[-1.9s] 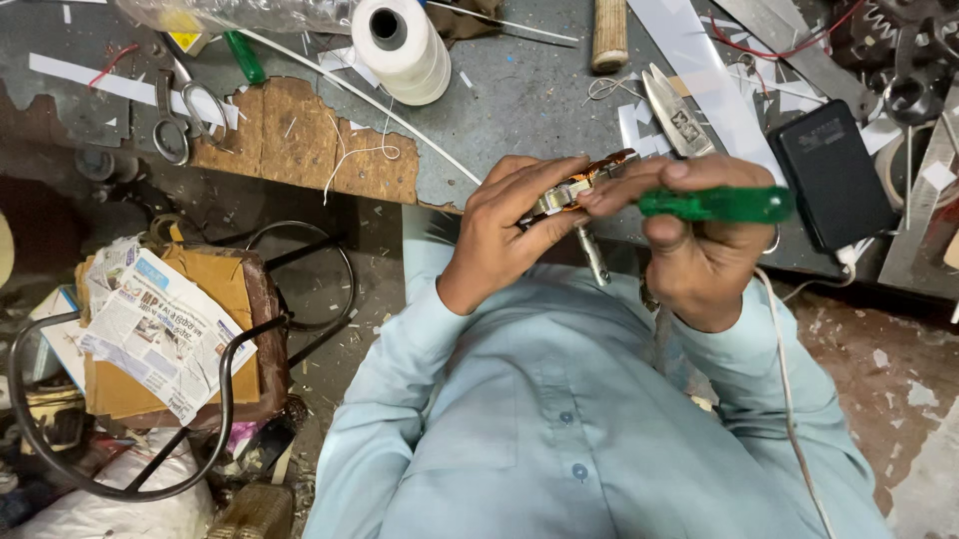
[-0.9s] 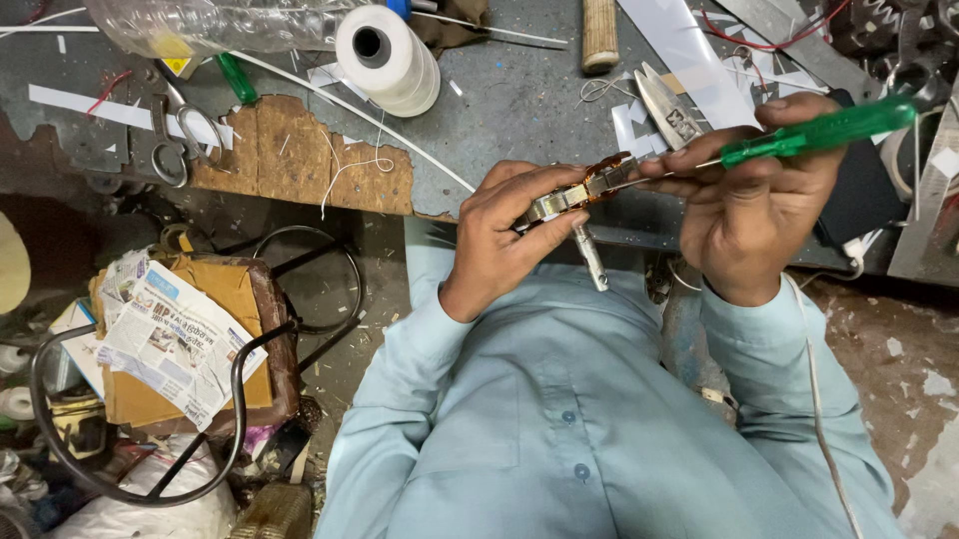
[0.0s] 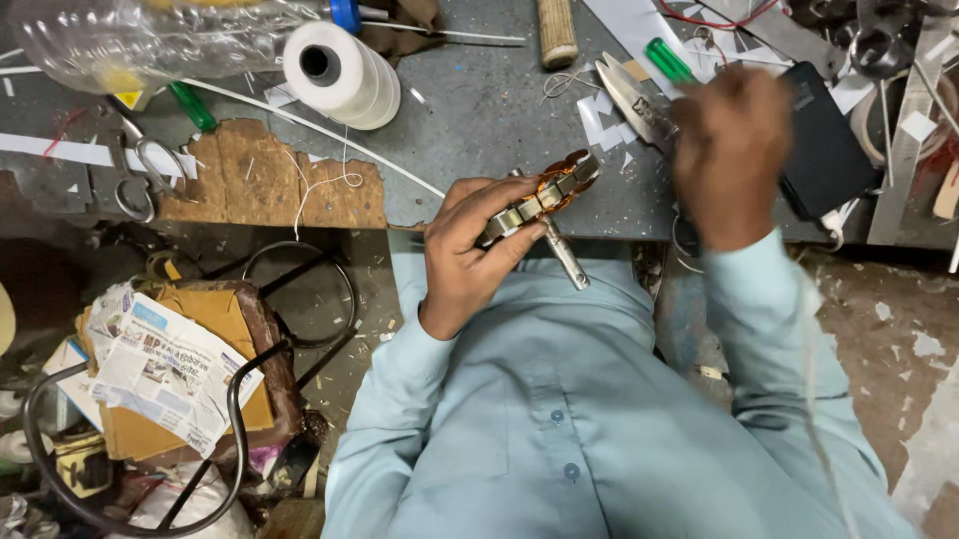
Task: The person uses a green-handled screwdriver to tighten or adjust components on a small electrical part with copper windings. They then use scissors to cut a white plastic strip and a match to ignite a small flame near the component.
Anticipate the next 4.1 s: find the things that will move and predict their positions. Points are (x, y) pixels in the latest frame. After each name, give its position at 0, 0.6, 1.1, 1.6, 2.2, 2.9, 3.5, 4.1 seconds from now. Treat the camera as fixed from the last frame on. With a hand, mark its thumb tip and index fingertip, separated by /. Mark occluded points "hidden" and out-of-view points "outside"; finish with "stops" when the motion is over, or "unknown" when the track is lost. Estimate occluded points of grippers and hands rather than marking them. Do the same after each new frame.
copper-wound fan stator: (539, 201) (535, 206) (527, 211) (524, 215) (521, 216) (516, 251) (496, 243) (496, 243)
large steel scissors: (652, 120) (652, 120) (652, 120) (652, 120) (652, 120) (652, 120) (669, 187) (591, 240)
small white insulation piece: hidden (601, 222) (571, 215) (561, 219) (557, 216) (565, 188) (584, 191) (584, 167)
left hand: (540, 230)/(527, 185) (550, 230)/(534, 182) (551, 234)/(535, 187) (549, 232)/(538, 194) (545, 234)/(533, 193) (569, 229)/(530, 177) (563, 202)/(557, 151) (558, 183)/(565, 152)
right hand: (683, 115)/(679, 89) (623, 228)/(616, 216) (592, 216)/(587, 207) (569, 241)/(560, 232) (570, 237)/(555, 226) (593, 180)/(603, 162) (673, 256)/(692, 223) (598, 318)/(594, 290)

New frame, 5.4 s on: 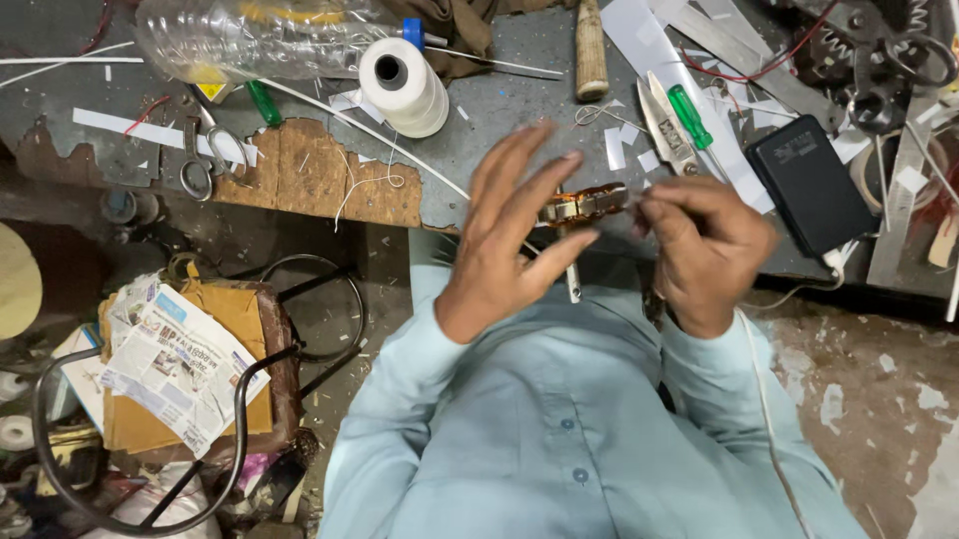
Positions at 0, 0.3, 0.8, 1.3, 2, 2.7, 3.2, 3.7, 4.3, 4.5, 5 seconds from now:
copper-wound fan stator: (569, 207) (575, 208) (580, 212) (580, 222) (582, 245) (578, 237) (576, 209) stops
green-handled screwdriver: (700, 135) (700, 135) (700, 135) (700, 135) (700, 135) (700, 135) (744, 94) (701, 153) (775, 165) (739, 161) (675, 253)
small white insulation piece: (640, 195) (606, 214) (607, 224) (600, 239) hidden hidden hidden hidden hidden hidden hidden
left hand: (573, 234)/(557, 169) (580, 233)/(571, 187) (584, 244)/(574, 195) (586, 246)/(580, 212) (593, 273)/(591, 233) (578, 267)/(570, 219) (582, 241)/(571, 190) (584, 241)/(578, 177) (580, 231)/(571, 189) (580, 233)/(571, 187) (586, 226)/(579, 183)
right hand: (648, 201)/(648, 190) (625, 218)/(627, 206) (633, 231)/(629, 219) (604, 261)/(601, 251) (599, 268)/(608, 225) (731, 167)/(732, 137) (734, 128)/(749, 115) (644, 198)/(673, 160) (724, 186)/(764, 155) (708, 182)/(734, 156) (634, 273)/(631, 249)

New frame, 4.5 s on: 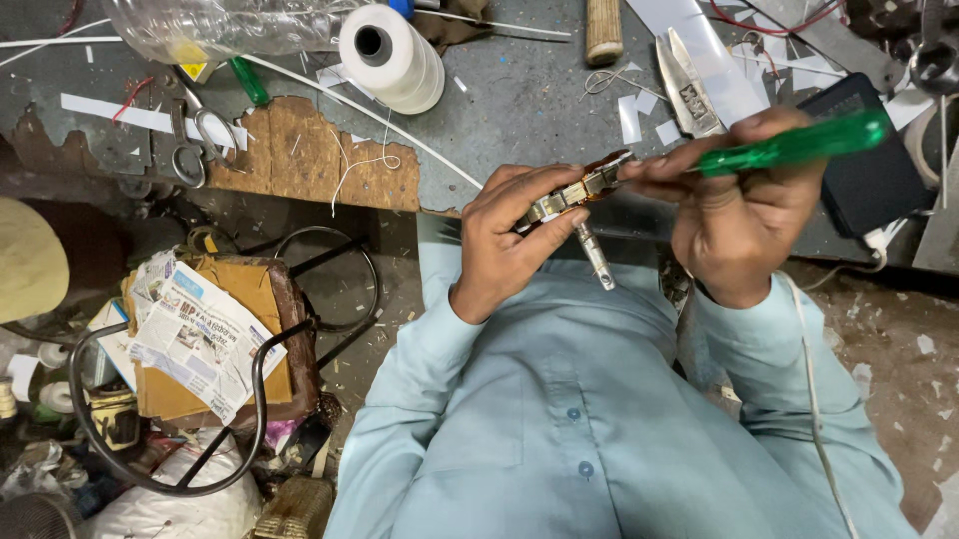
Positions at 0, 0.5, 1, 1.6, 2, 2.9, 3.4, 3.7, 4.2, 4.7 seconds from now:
copper-wound fan stator: (574, 192) (581, 193) (543, 204) (554, 204) (564, 202) (572, 216) (578, 229) (581, 246) (582, 242) (534, 175)
green-handled screwdriver: (742, 157) (665, 266) (730, 71) (701, 112) stops
small white insulation piece: hidden hidden hidden (607, 239) (586, 204) (584, 225) (579, 244) hidden hidden hidden
left hand: (582, 218)/(572, 171) (589, 211)/(581, 165) (543, 230)/(528, 186) (556, 229)/(544, 183) (564, 227)/(552, 180) (569, 240)/(564, 197) (572, 268)/(565, 210) (582, 279)/(575, 237) (575, 290)/(570, 243) (523, 137)/(507, 96)
right hand: (719, 163)/(749, 133) (635, 265)/(633, 239) (720, 107)/(729, 80) (627, 240)/(632, 226) (609, 211)/(610, 199) (573, 241)/(579, 236) (593, 244)/(605, 193) (591, 275)/(596, 227) (631, 231)/(636, 202) (604, 251)/(605, 212)

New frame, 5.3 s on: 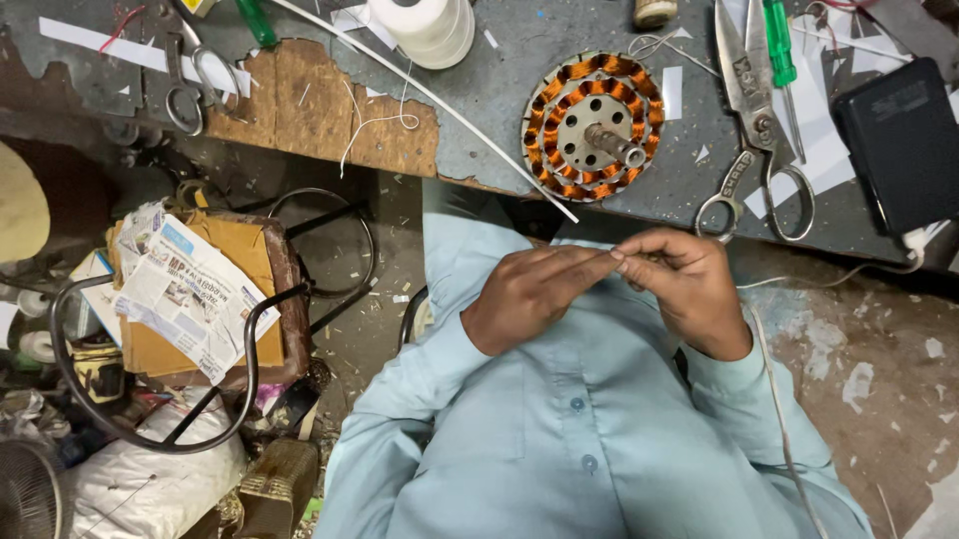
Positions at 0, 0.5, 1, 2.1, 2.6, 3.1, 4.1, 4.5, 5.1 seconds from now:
copper-wound fan stator: (592, 127) (592, 127) (571, 143) (563, 136) (556, 137) (553, 127) stops
large steel scissors: (757, 127) (757, 127) (757, 127) (757, 127) (757, 127) (754, 157) (649, 227) (663, 228) (654, 236)
small white insulation piece: (617, 258) (620, 270) (625, 215) hidden hidden hidden hidden hidden hidden
white plastic strip: (779, 190) (779, 190) (779, 190) (779, 190) (779, 190) (759, 171) (726, 140) (725, 119) (725, 119)
left hand: (585, 278)/(613, 255) (599, 271)/(603, 262) (573, 233)/(528, 106) (579, 206)/(515, 104) (579, 204)/(512, 99) (686, 233)/(710, 206) (654, 149)/(656, 123) (653, 157)/(663, 129) (660, 157)/(668, 131)
right hand: (625, 262)/(619, 250) (629, 271)/(629, 269) (641, 218)/(639, 215) (616, 177)/(620, 170) (628, 215)/(608, 177) (736, 231)/(769, 198) (629, 288)/(639, 275) (649, 303)/(638, 278) (618, 281)/(639, 275)

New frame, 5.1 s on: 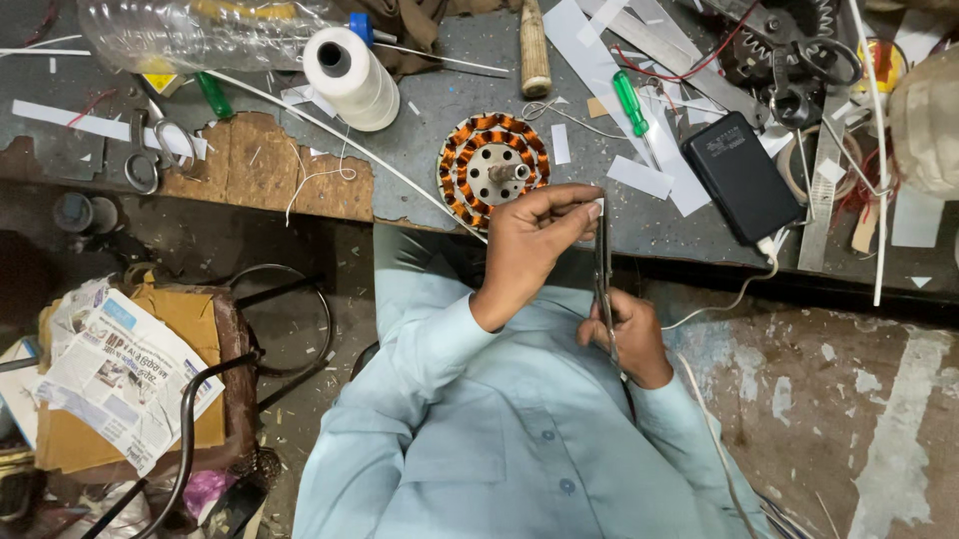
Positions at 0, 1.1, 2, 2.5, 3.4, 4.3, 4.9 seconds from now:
copper-wound fan stator: (493, 171) (493, 171) (493, 171) (493, 171) (493, 171) (513, 172) (512, 166)
large steel scissors: (604, 281) (681, 172) stops
small white insulation piece: (596, 208) (501, 309) hidden hidden (608, 310) (551, 224) (546, 222)
left hand: (591, 208)/(596, 187) (464, 337)/(467, 320) (203, 464)/(205, 471) (205, 467)/(213, 478) (228, 314)/(269, 171) (520, 251)/(443, 132) (521, 250)/(452, 136)
right hand: (575, 323)/(594, 318) (532, 302)/(526, 292) unknown

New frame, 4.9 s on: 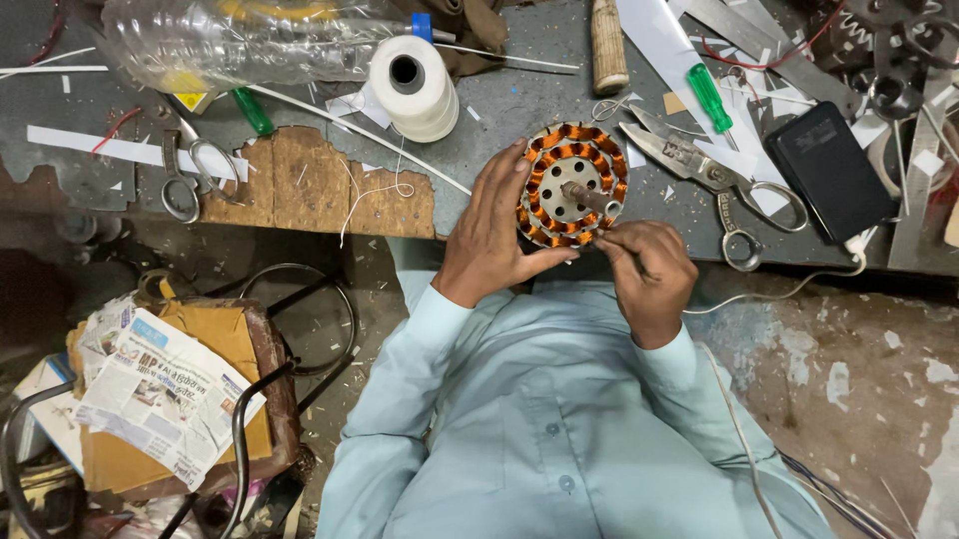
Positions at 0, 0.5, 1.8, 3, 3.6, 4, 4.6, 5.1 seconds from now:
copper-wound fan stator: (571, 186) (572, 189) (551, 309) (551, 309) (551, 309) (551, 309) (552, 324) (553, 300)
large steel scissors: (715, 177) (715, 177) (715, 177) (749, 219) (654, 372) (662, 384) (718, 220) (734, 260)
left hand: (574, 259)/(525, 163) (568, 235)/(567, 167) (294, 346)/(198, 288) (532, 376)/(535, 361) (536, 369)/(539, 355) (476, 387)/(486, 373) (581, 323)/(568, 267) (558, 284)/(566, 242)
right hand: (606, 239)/(612, 236) (599, 248)/(605, 218) (612, 345)/(610, 309) (754, 273)/(772, 226) (680, 413)/(674, 399) (691, 422)/(697, 399) (699, 271)/(697, 232) (604, 249)/(597, 239)

